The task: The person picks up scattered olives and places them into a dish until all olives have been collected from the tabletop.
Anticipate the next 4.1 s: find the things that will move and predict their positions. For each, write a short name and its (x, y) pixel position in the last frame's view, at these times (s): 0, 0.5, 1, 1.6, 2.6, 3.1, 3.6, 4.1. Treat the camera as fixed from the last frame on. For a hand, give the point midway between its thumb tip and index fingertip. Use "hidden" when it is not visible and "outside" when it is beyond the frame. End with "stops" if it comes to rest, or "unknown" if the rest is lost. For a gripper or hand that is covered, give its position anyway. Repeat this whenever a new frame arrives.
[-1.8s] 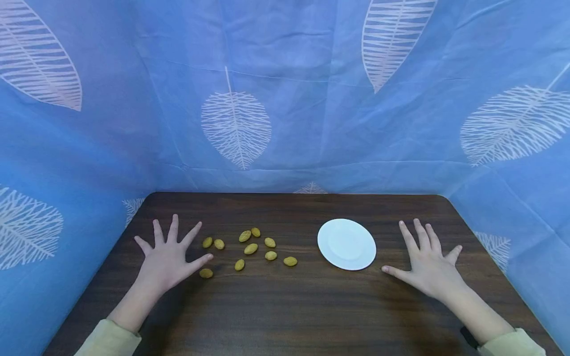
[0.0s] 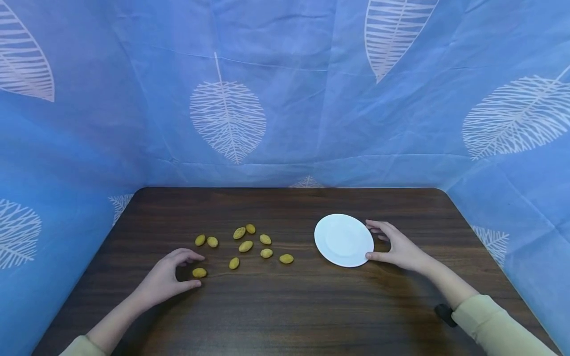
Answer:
yellow-green olive: (199, 273) (199, 272) (201, 270) (224, 257) (308, 242) (328, 247) stops
left hand: (210, 271) (214, 273) (214, 273) (234, 259) (320, 246) (339, 251) (342, 252) (338, 239)

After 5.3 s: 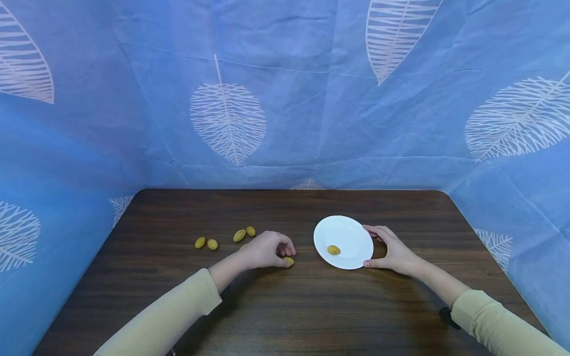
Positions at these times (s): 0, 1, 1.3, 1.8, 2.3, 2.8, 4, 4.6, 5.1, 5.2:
yellow-green olive: (288, 261) (298, 252) (313, 247) (323, 239) (326, 241) stops
left hand: (299, 261) (308, 255) (322, 249) (331, 240) (334, 244) (334, 243) (287, 244) (278, 255) stops

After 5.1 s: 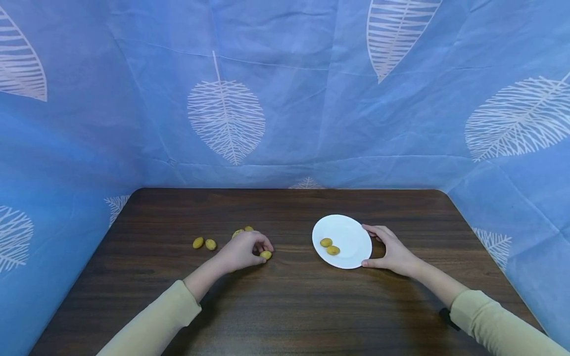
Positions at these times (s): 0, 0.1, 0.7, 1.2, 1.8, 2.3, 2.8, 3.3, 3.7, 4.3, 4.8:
yellow-green olive: (265, 255) (266, 255) (281, 246) (305, 237) (319, 235) stops
left hand: (275, 257) (276, 257) (292, 248) (315, 238) (328, 237) (330, 235) (313, 222) (290, 225) (278, 233) stops

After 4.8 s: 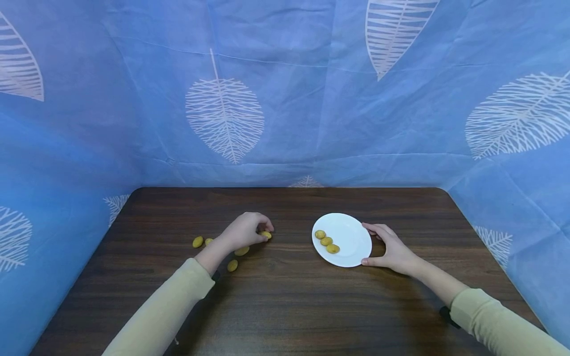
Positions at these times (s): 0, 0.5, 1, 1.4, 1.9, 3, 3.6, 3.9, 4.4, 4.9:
yellow-green olive: (266, 234) (284, 228) (315, 227) (331, 229) (337, 235) (338, 242) stops
left hand: (277, 236) (296, 230) (325, 230) (342, 232) (348, 238) (350, 237) (330, 230) (314, 230) (285, 235) (255, 250)

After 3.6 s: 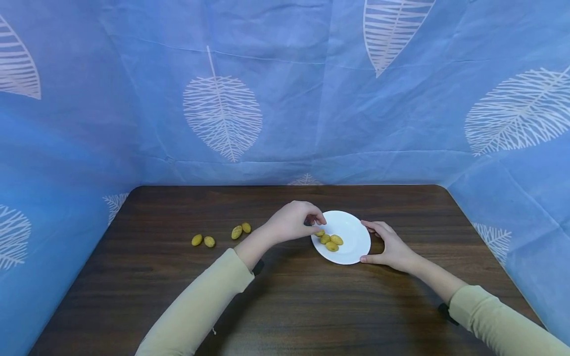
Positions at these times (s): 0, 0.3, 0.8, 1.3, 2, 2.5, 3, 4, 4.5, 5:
yellow-green olive: (231, 263) (231, 263) (231, 263) (231, 263) (231, 263) (230, 262) (232, 265) (264, 256) (286, 249) (312, 242)
left hand: (329, 227) (313, 228) (283, 233) (254, 249) (240, 263) (239, 264) (241, 266) (272, 257) (294, 250) (320, 242)

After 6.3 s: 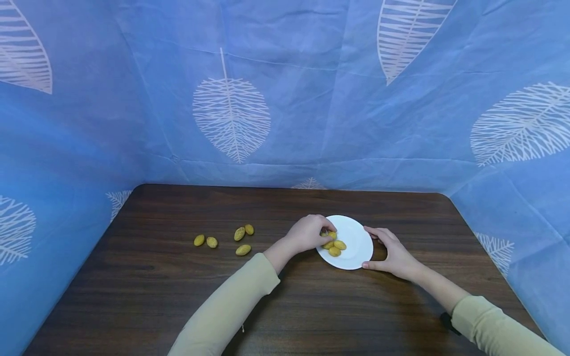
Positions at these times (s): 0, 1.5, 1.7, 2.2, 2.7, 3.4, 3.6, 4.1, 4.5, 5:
yellow-green olive: (243, 250) (243, 250) (243, 250) (243, 250) (243, 250) (243, 250) (243, 250) (244, 249) (247, 250) (259, 247)
left hand: (341, 236) (327, 224) (320, 222) (305, 229) (282, 240) (257, 248) (255, 248) (252, 250) (255, 252) (267, 249)

